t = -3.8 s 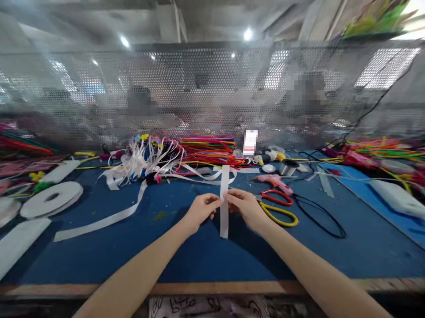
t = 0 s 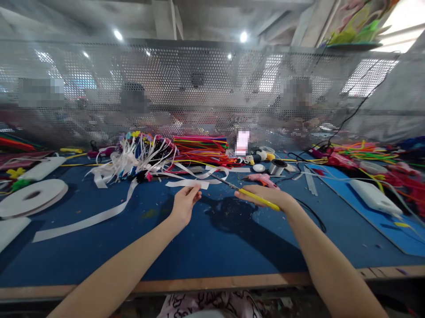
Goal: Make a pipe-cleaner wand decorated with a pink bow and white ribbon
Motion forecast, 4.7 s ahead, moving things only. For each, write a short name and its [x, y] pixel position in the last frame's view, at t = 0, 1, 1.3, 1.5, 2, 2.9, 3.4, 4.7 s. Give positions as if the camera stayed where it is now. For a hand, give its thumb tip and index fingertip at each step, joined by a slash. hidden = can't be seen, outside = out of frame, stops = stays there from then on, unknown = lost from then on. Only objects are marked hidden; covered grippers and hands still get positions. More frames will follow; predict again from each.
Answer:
short white ribbon strip: [188, 184] [197, 184] [196, 183] [197, 183] [197, 184] [184, 189] [175, 192] [209, 191]
scissors with red and yellow handles: [244, 192] [242, 204] [242, 204] [242, 203] [242, 204] [237, 199] [236, 199] [229, 193]
left hand: [203, 185]/[200, 187] [204, 188]/[198, 178] [207, 188]/[199, 178] [208, 189]/[201, 178] [208, 189]/[202, 179] [199, 194]/[191, 198] [193, 186]/[194, 189] [211, 193]/[196, 173]
right hand: [237, 193]/[247, 195] [237, 210]/[239, 212] unknown

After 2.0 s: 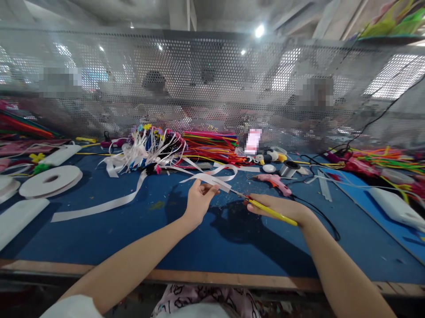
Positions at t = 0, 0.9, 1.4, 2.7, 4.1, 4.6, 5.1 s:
short white ribbon strip: [207, 178] [193, 183] [185, 185] [219, 187] [218, 185] [232, 199] [213, 184]
scissors with red and yellow handles: [254, 202] [251, 197] [248, 197] [242, 190] [236, 195] [243, 188] [240, 194]
left hand: [219, 185]/[212, 174] [208, 189]/[200, 193] [203, 180]/[203, 184] [221, 188]/[207, 167] [217, 188]/[217, 175] [231, 200]/[224, 182] [215, 185]/[214, 188]
right hand: [245, 207]/[251, 210] [247, 202]/[243, 191] [248, 203]/[250, 193] [229, 193]/[235, 189] [225, 200]/[234, 190] [230, 194]/[239, 186] unknown

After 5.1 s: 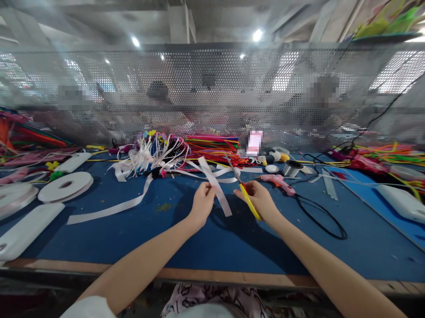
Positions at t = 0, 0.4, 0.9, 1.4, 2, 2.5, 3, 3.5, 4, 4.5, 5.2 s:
short white ribbon strip: [215, 185] [216, 181] [227, 189] [232, 187] [228, 189] [222, 187] [223, 187] [218, 180] [214, 187] [215, 185] [213, 184]
scissors with red and yellow handles: [240, 194] [240, 198] [241, 213] stops
left hand: [218, 187]/[217, 189] [218, 183]/[216, 184] [229, 192]/[226, 193] [233, 196]/[231, 196] [232, 194]/[230, 195] [228, 191]/[227, 178] [226, 186]/[225, 190] [227, 190]/[224, 189] [229, 192]/[224, 181] [232, 198]/[228, 188] [220, 183]/[218, 184]

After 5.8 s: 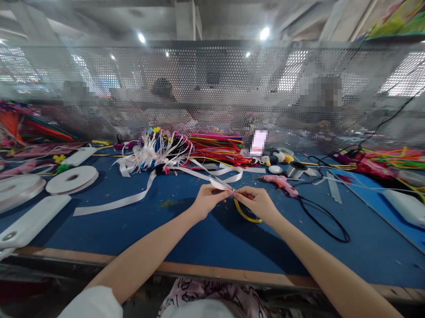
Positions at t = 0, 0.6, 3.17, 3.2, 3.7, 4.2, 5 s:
short white ribbon strip: [222, 186] [225, 189] [226, 187] [226, 187] [217, 173] [212, 171] [222, 175]
scissors with red and yellow handles: [244, 208] [244, 208] [244, 208] [244, 208] [243, 182] [262, 171] [262, 175]
left hand: [234, 191]/[231, 190] [226, 186]/[225, 190] [229, 190]/[225, 193] [228, 189]/[225, 192] [225, 177]/[221, 176] [222, 173]/[220, 176] [234, 180]/[229, 180]

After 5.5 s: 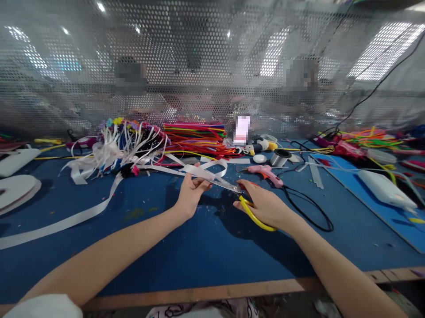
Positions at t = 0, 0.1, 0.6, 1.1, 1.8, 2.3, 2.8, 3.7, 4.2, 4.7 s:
left hand: [211, 181]/[199, 165] [213, 182]/[201, 165] [215, 183]/[203, 164] [215, 184]/[204, 165] [216, 184]/[203, 164] [215, 185]/[201, 164] [210, 181]/[209, 180] [212, 182]/[213, 182] [211, 182]/[213, 184] [213, 184]/[214, 186]

